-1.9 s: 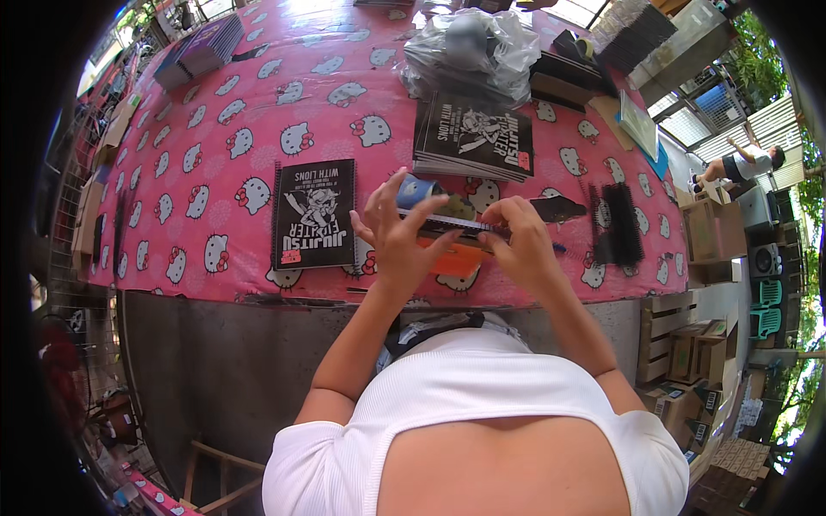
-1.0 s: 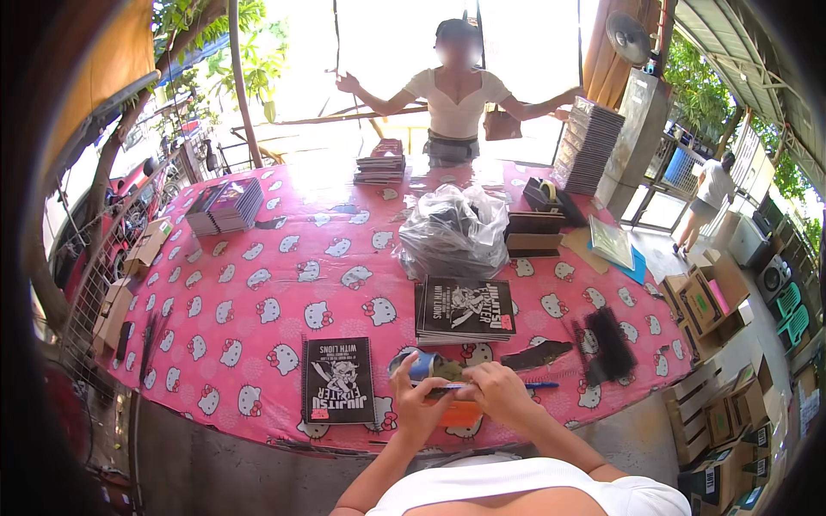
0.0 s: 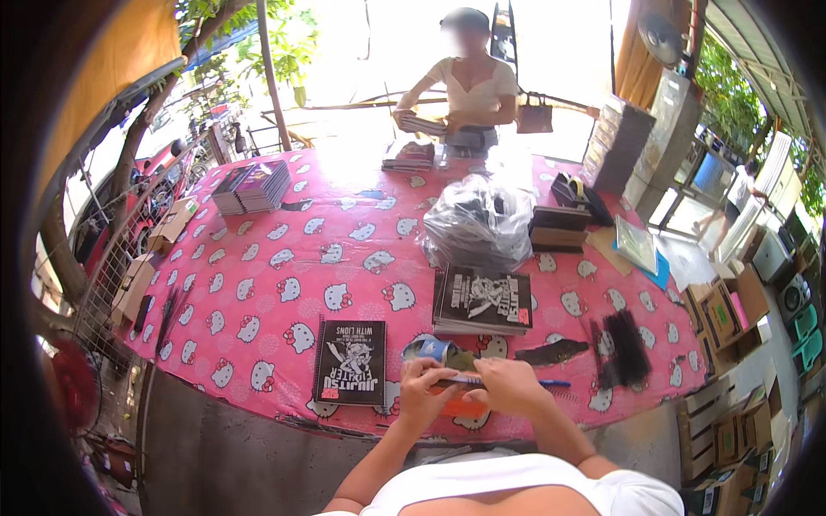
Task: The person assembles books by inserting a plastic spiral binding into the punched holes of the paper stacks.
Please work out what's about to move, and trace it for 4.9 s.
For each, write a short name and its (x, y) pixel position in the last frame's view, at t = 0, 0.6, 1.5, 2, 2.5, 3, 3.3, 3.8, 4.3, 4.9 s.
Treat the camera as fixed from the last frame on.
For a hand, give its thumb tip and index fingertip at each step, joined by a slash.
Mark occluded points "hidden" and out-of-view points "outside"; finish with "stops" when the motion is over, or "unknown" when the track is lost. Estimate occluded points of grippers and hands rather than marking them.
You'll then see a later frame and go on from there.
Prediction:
black Jiujitsu notebook: (460, 381) (431, 374) (439, 374) (458, 372) (426, 350) (436, 375) (434, 369) (358, 359) stops
black Jiujitsu notebook: (484, 298) (484, 298) (484, 298) (484, 298) (484, 298) (484, 298) (484, 298) (484, 298) (492, 339) (458, 381)
blue-handled pliers: (551, 384) (551, 384) (551, 384) (551, 384) (551, 384) (499, 423) (499, 416) (542, 394) stops
left hand: (456, 382)/(452, 367) (437, 378)/(429, 364) (421, 375)/(419, 358) (423, 370)/(422, 357) (451, 418)/(447, 411) (467, 413)/(464, 404) (431, 392)/(421, 394) (309, 369)/(304, 376) (433, 346)/(402, 326) (441, 396)/(401, 356)
right hand: (468, 400)/(480, 382) (450, 401)/(465, 379) (441, 394)/(451, 372) (465, 380)/(471, 357) (537, 403)/(557, 376) (499, 435)/(501, 408) (510, 417)/(501, 414) (530, 299)/(542, 296) (533, 356)/(541, 339) (510, 397)/(525, 360)

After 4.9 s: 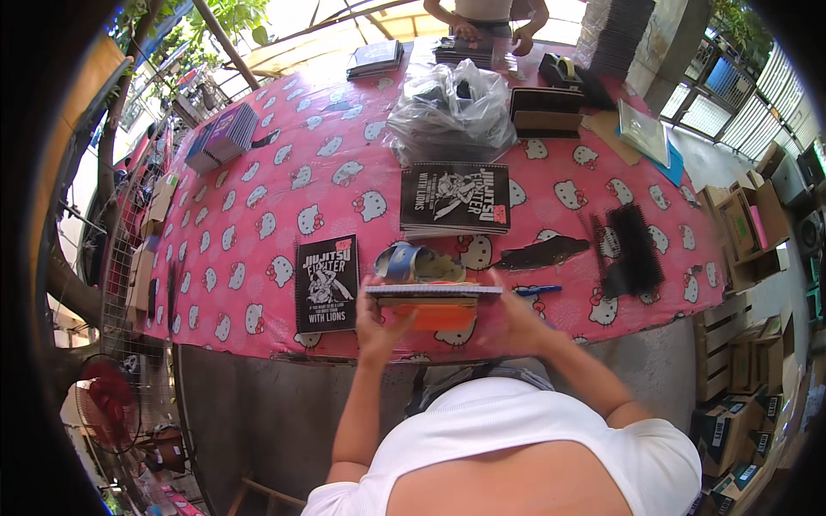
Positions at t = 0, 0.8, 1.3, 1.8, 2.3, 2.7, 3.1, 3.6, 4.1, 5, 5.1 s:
black Jiujitsu notebook: (435, 293) (437, 292) (436, 300) (434, 299) (433, 294) (434, 305) (434, 297) (442, 299) (443, 299) (437, 299) (425, 306)
blue-strapped slipper: (421, 264) (421, 264) (421, 264) (421, 264) (421, 264) (421, 266) (499, 235) (501, 277) (452, 260) (433, 258) (439, 266)
black spiral coil: hidden (593, 243) (527, 296) (521, 300) (523, 290) (541, 311) (547, 316) (530, 310) (482, 292) (460, 286) (447, 291)
left hand: (417, 312)/(371, 273) (479, 294)/(479, 274) (478, 304)/(479, 296) (485, 306)/(481, 296) (481, 297)/(478, 286) (483, 314)/(473, 297) (481, 305)/(467, 291) (456, 302)/(443, 285) (424, 295)/(407, 278) (390, 285)/(382, 265) (390, 282)/(381, 269)
right hand: (493, 309)/(507, 265) (594, 232)/(600, 227) (515, 301)/(504, 288) (511, 307)/(501, 294) (502, 289)/(503, 282) (467, 265)/(458, 251) (493, 247)/(494, 227) (507, 280)/(493, 258) (472, 272)/(455, 245) (473, 268)/(464, 241) (494, 282)/(490, 253)

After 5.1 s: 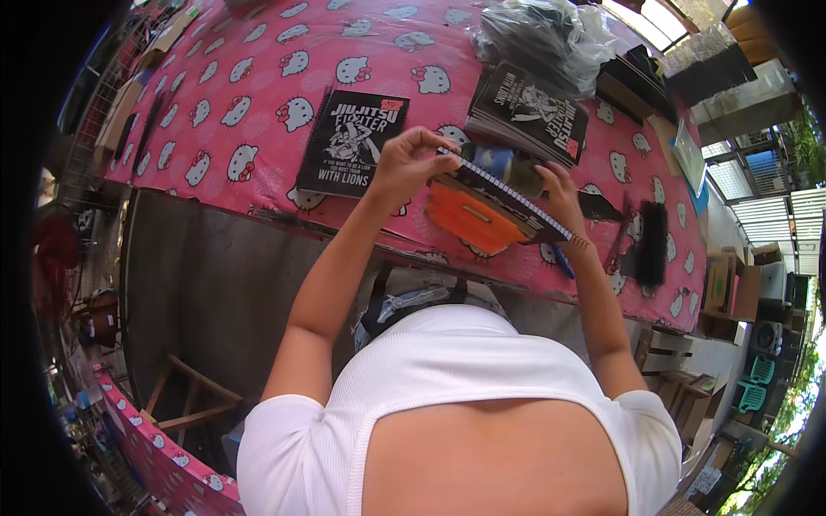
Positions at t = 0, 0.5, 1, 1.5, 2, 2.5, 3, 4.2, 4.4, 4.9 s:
black Jiujitsu notebook: (505, 199) (472, 171) (473, 170) (347, 121) (359, 135) stops
black Jiujitsu notebook: (529, 110) (529, 110) (529, 110) (529, 110) (546, 163) (487, 192) (487, 190) (488, 197) stops
blue-handled pliers: (561, 258) (536, 266) (508, 245) (563, 249) stops
black spiral coil: (515, 195) (513, 196) (506, 183) (379, 136) (392, 141) (404, 145) stops
black spiral coil: hidden hidden hidden hidden hidden (625, 211) (604, 227) (573, 247) stops
left hand: (460, 158)/(456, 141) (488, 232)/(491, 220) (466, 189)/(467, 183) (399, 67)/(402, 50) (490, 143)/(473, 94) (519, 224)/(545, 185) (534, 221)/(536, 209) (539, 236)/(539, 223) stops
right hand: (535, 209)/(543, 180) (537, 277)/(547, 249) (534, 257)/(523, 244) (574, 147)/(588, 153) (568, 216)/(581, 200) (606, 210)/(610, 209) (603, 222)/(606, 204) (561, 246)/(562, 234) (557, 243)/(559, 231) (554, 246)/(555, 235)

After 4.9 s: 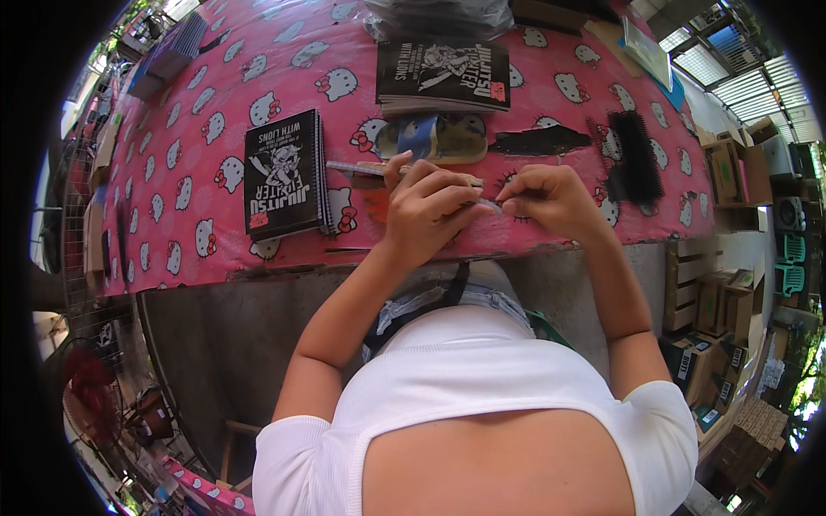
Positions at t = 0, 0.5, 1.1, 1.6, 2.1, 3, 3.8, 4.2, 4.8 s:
black Jiujitsu notebook: (413, 186) (415, 180) (436, 164) (432, 177) (415, 180) (422, 167) (426, 170) (419, 173) (416, 178)
blue-strapped slipper: (431, 138) (431, 138) (431, 138) (431, 138) (442, 135) (485, 123) (452, 141) (468, 129) (496, 141)
black spiral coil: (523, 200) (521, 190) (523, 178) (516, 190) (548, 219) (533, 181) (474, 167) (524, 194) (484, 185)
left hand: (486, 206)/(474, 195) (469, 199)/(461, 184) (487, 186)/(474, 175) (479, 195)/(474, 184) (468, 192)/(451, 171) (426, 173)/(405, 152) (431, 175)/(412, 161) (434, 179)/(414, 162) (416, 180)/(401, 158)
right hand: (506, 206)/(503, 193) (515, 190)/(515, 174) (513, 176)/(511, 161) (506, 187)/(506, 184) (478, 161)/(471, 134) (491, 152)/(477, 110) (451, 258)/(468, 193) (499, 165)/(496, 135) (474, 156)/(469, 131)

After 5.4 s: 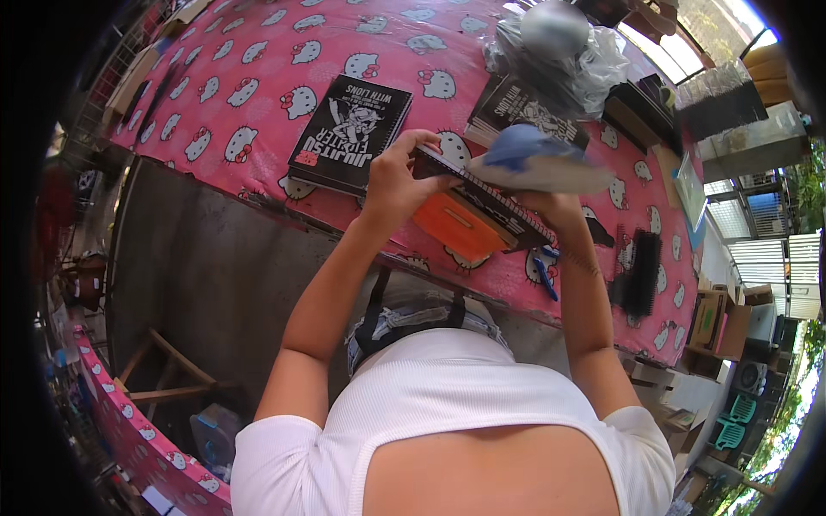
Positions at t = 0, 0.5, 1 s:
black Jiujitsu notebook: (484, 200) (494, 196) (500, 208)
blue-strapped slipper: (537, 163) (469, 144) (512, 185)
black spiral coil: (516, 212) (504, 193) (506, 202)
left hand: (454, 179)/(439, 144) (432, 164)/(431, 136) (434, 168)/(438, 154)
right hand: (503, 177)/(496, 144) (487, 171)/(475, 137) (544, 195)/(566, 158)

